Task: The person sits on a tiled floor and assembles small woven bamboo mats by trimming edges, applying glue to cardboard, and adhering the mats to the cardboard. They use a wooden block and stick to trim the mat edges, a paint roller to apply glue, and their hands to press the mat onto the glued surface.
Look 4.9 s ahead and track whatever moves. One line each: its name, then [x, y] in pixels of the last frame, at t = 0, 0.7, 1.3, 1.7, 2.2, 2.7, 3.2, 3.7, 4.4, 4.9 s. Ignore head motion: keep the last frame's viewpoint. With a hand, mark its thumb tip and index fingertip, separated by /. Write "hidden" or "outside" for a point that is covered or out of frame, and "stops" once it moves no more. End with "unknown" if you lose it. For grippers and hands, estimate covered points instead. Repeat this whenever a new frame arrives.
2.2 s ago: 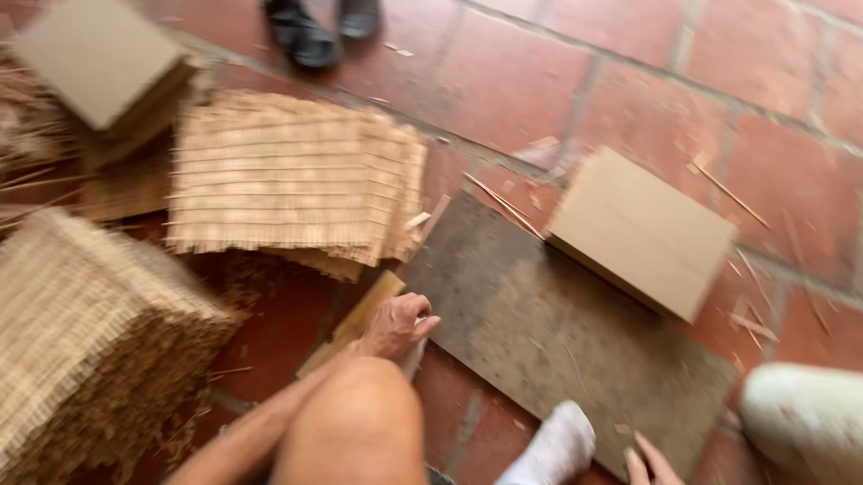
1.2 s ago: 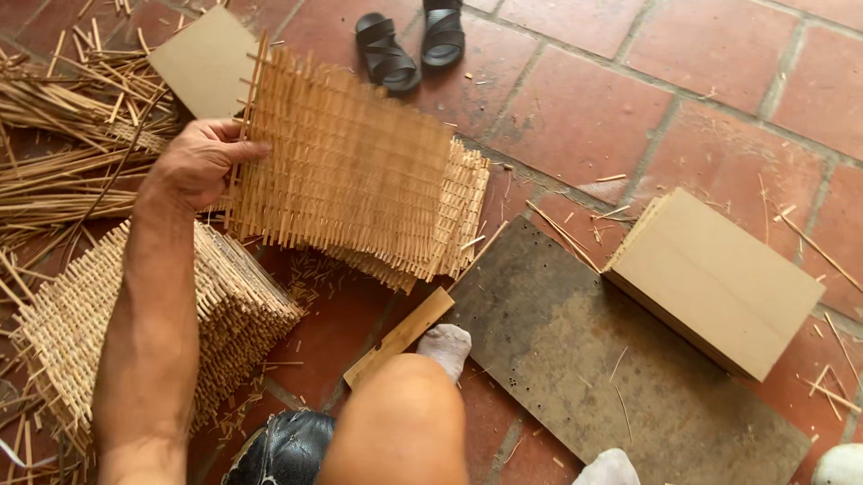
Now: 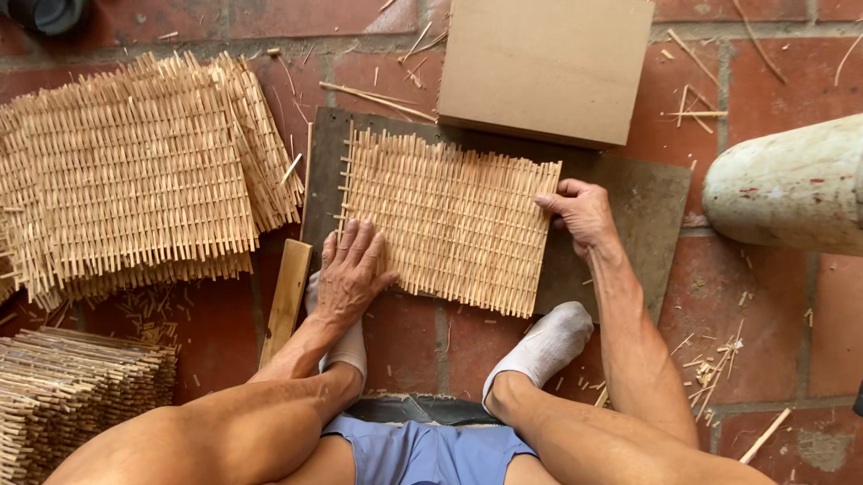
woven bamboo mat: [448, 222] [454, 220] [441, 200] stops
flat wooden block: [285, 304] [285, 304] [280, 308] [399, 278] [458, 234] [458, 227] [460, 218] stops
thin flat bamboo stick: [601, 399] hidden hidden hidden [601, 383] [653, 358] [581, 149] [568, 144] [534, 141] [548, 129]
left hand: [395, 273]/[377, 230] [399, 279]/[382, 241] [287, 347]/[259, 324] [379, 301]/[378, 267] [441, 261]/[450, 219] [456, 262]/[470, 232] [477, 259]/[496, 230] [476, 258]/[495, 229] stops
right hand: [537, 198]/[540, 196] [543, 201]/[548, 190] [583, 309]/[595, 294] [603, 369]/[614, 358] [596, 375]/[614, 373] [640, 352]/[641, 333] [563, 149]/[559, 144] [553, 145]/[548, 145] [524, 140]/[516, 141] [536, 128]/[528, 128]

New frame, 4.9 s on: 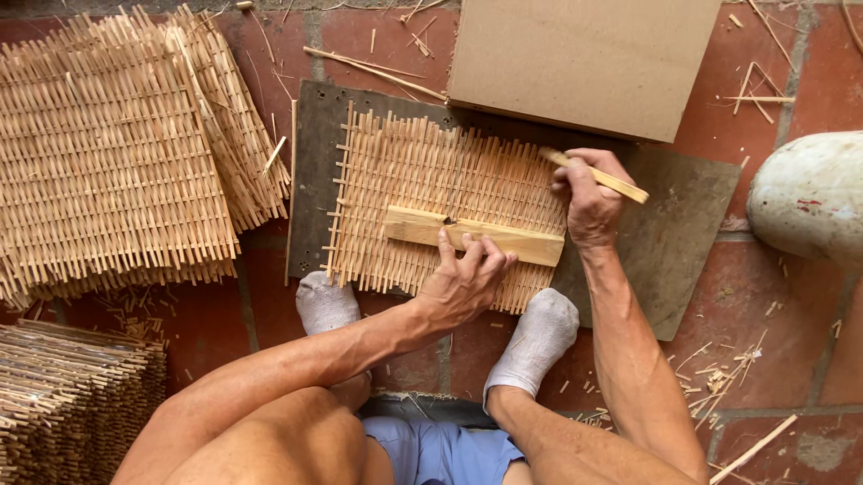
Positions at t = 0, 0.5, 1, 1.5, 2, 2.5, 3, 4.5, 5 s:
flat wooden block: [475, 236] [474, 234] [474, 231] [478, 225] [481, 222] [482, 220] [480, 221] [478, 235] [478, 233]
thin flat bamboo stick: [593, 175] [555, 166] [533, 156] [500, 143] [477, 136] [455, 130] [509, 130] [601, 184] [609, 179]
left hand: [495, 288]/[513, 252] [499, 286]/[516, 250] [499, 281]/[516, 245] [499, 276]/[505, 241] [495, 277]/[486, 251] [496, 278]/[486, 254] [494, 275]/[492, 246] [496, 281]/[517, 254] [496, 282]/[518, 253]
right hand: [575, 159]/[565, 156] [538, 152]/[529, 149] [515, 146]/[509, 143] [484, 133]/[476, 129] [465, 126]/[456, 121] [439, 121]/[429, 115] [494, 117]/[483, 116] [588, 171]/[583, 172] [582, 160]/[575, 163]

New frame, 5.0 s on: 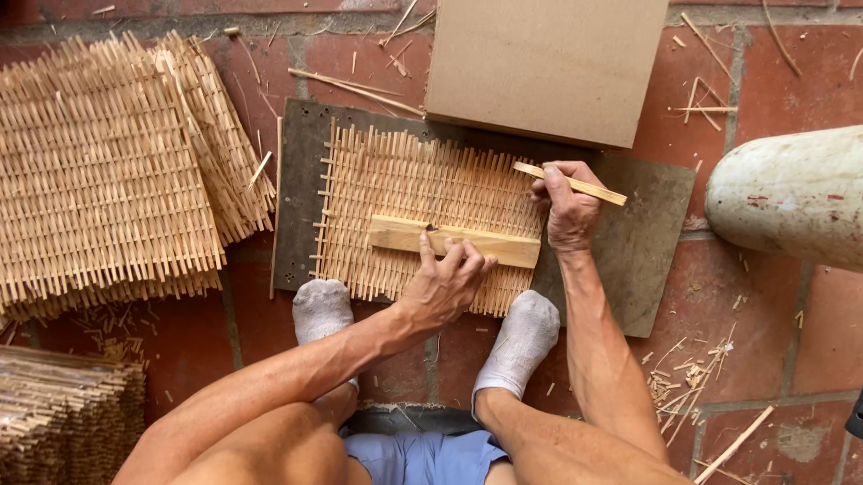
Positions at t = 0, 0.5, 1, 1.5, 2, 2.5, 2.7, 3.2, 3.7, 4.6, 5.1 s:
thin flat bamboo stick: [570, 183] [541, 177] [526, 172] [493, 161] [460, 158] [575, 192] [617, 240] [573, 203] [571, 328] [559, 318] [540, 315]
left hand: [473, 288]/[493, 259] [476, 286]/[495, 255] [477, 284]/[495, 253] [478, 280]/[486, 249] [474, 287]/[462, 265] [475, 285]/[490, 251] [470, 289]/[488, 257] [465, 291]/[487, 263] [470, 282]/[489, 259] stops
right hand: [545, 167]/[539, 170] [521, 160]/[515, 164] [505, 158]/[502, 163] [472, 153]/[469, 156] [447, 149]/[443, 151] [559, 174]/[553, 177] [600, 217]/[596, 217] [556, 184]/[550, 189] [543, 319]/[538, 319] [533, 313]/[531, 316] [515, 309]/[511, 312]

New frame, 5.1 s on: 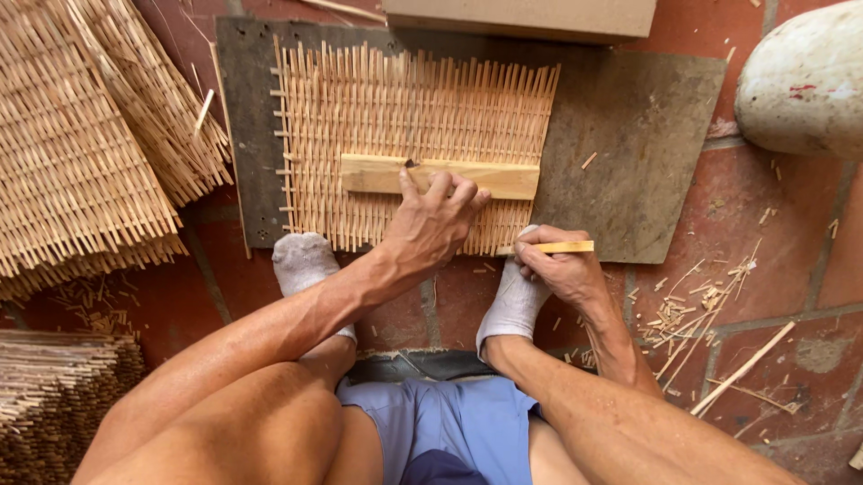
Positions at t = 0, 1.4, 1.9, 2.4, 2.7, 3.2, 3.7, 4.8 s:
thin flat bamboo stick: [545, 248] [524, 240] [507, 230] [485, 227] [488, 219] [452, 222] [458, 217] [390, 222]
left hand: [464, 216]/[485, 186] [442, 204]/[457, 183] [439, 206]/[458, 184] [437, 205]/[458, 184] [441, 198]/[457, 184] [441, 186]/[440, 181] [442, 184]/[452, 167] [442, 173]/[460, 158]
right hand: [517, 244]/[513, 248] [497, 237]/[496, 240] [478, 232]/[478, 236] [459, 234]/[459, 238] [458, 221]/[458, 227] [424, 228]/[428, 229] [420, 223]/[422, 226] [370, 226]/[372, 210]

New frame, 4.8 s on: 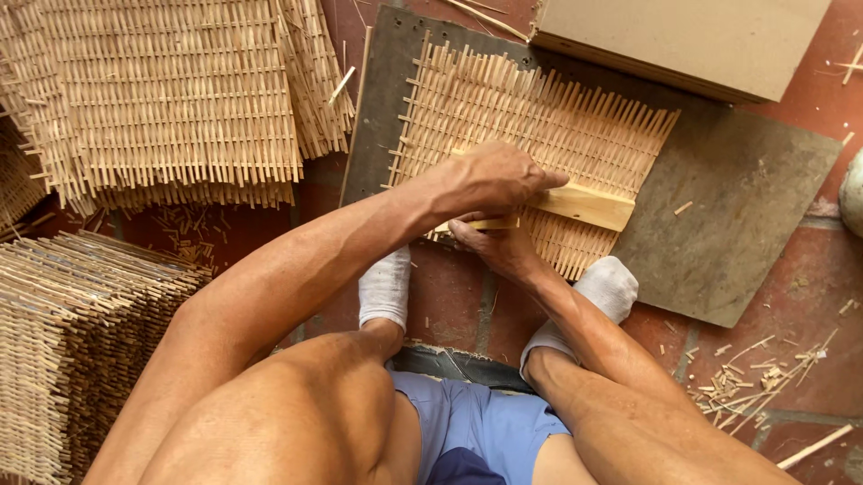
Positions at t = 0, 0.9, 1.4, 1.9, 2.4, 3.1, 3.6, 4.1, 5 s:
thin flat bamboo stick: [475, 225] [447, 216] [449, 213] [524, 230] [496, 230] [538, 252] [533, 249] [554, 238] [578, 274]
left hand: [539, 191]/[556, 182] [539, 195]/[561, 179] [531, 192]/[555, 182] [523, 193]/[549, 174] [519, 191]/[555, 180] [538, 182]/[539, 180] [540, 185]/[540, 179] [538, 189]/[529, 184] [535, 219]/[560, 198]
right hand: [456, 224]/[460, 210] [433, 219]/[434, 197] [426, 216]/[435, 192] [491, 226]/[489, 229] [472, 225]/[471, 227] [514, 246]/[513, 247] [511, 244]/[511, 248] [536, 231]/[530, 236] [552, 265]/[549, 268]

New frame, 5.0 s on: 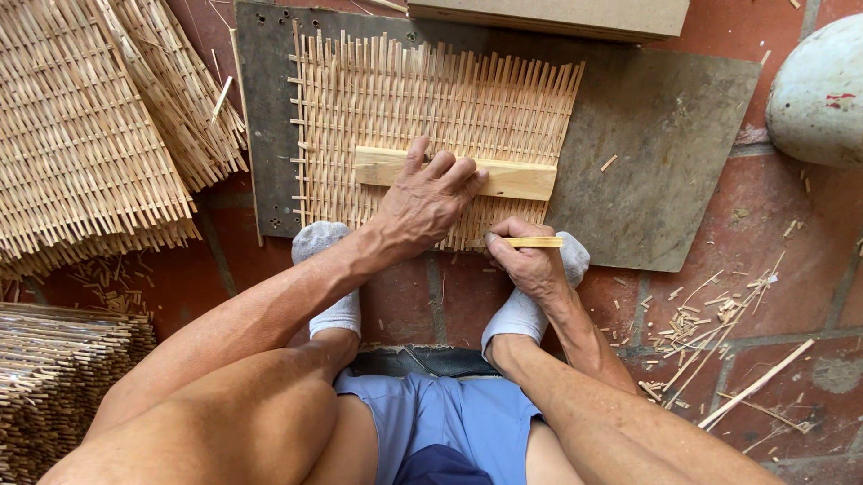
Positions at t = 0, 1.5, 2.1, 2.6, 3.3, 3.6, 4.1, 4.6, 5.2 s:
thin flat bamboo stick: [519, 242] [580, 275] [551, 254] [619, 269] [552, 256] [539, 251] [518, 258] [583, 246] [613, 248]
left hand: [462, 195]/[484, 169] [476, 234]/[475, 176] [470, 212]/[480, 176] [471, 215]/[477, 177] [462, 190]/[477, 171] [451, 183]/[474, 173] [446, 234]/[470, 175] [453, 276]/[478, 198] [470, 306]/[504, 241]
right hand: [492, 238]/[490, 241] [552, 263]/[551, 262] [533, 241]/[528, 243] [589, 257]/[584, 255] [521, 243]/[518, 248] [505, 238]/[504, 243] [483, 250]/[484, 241] [551, 218]/[544, 238] [622, 235]/[570, 235]

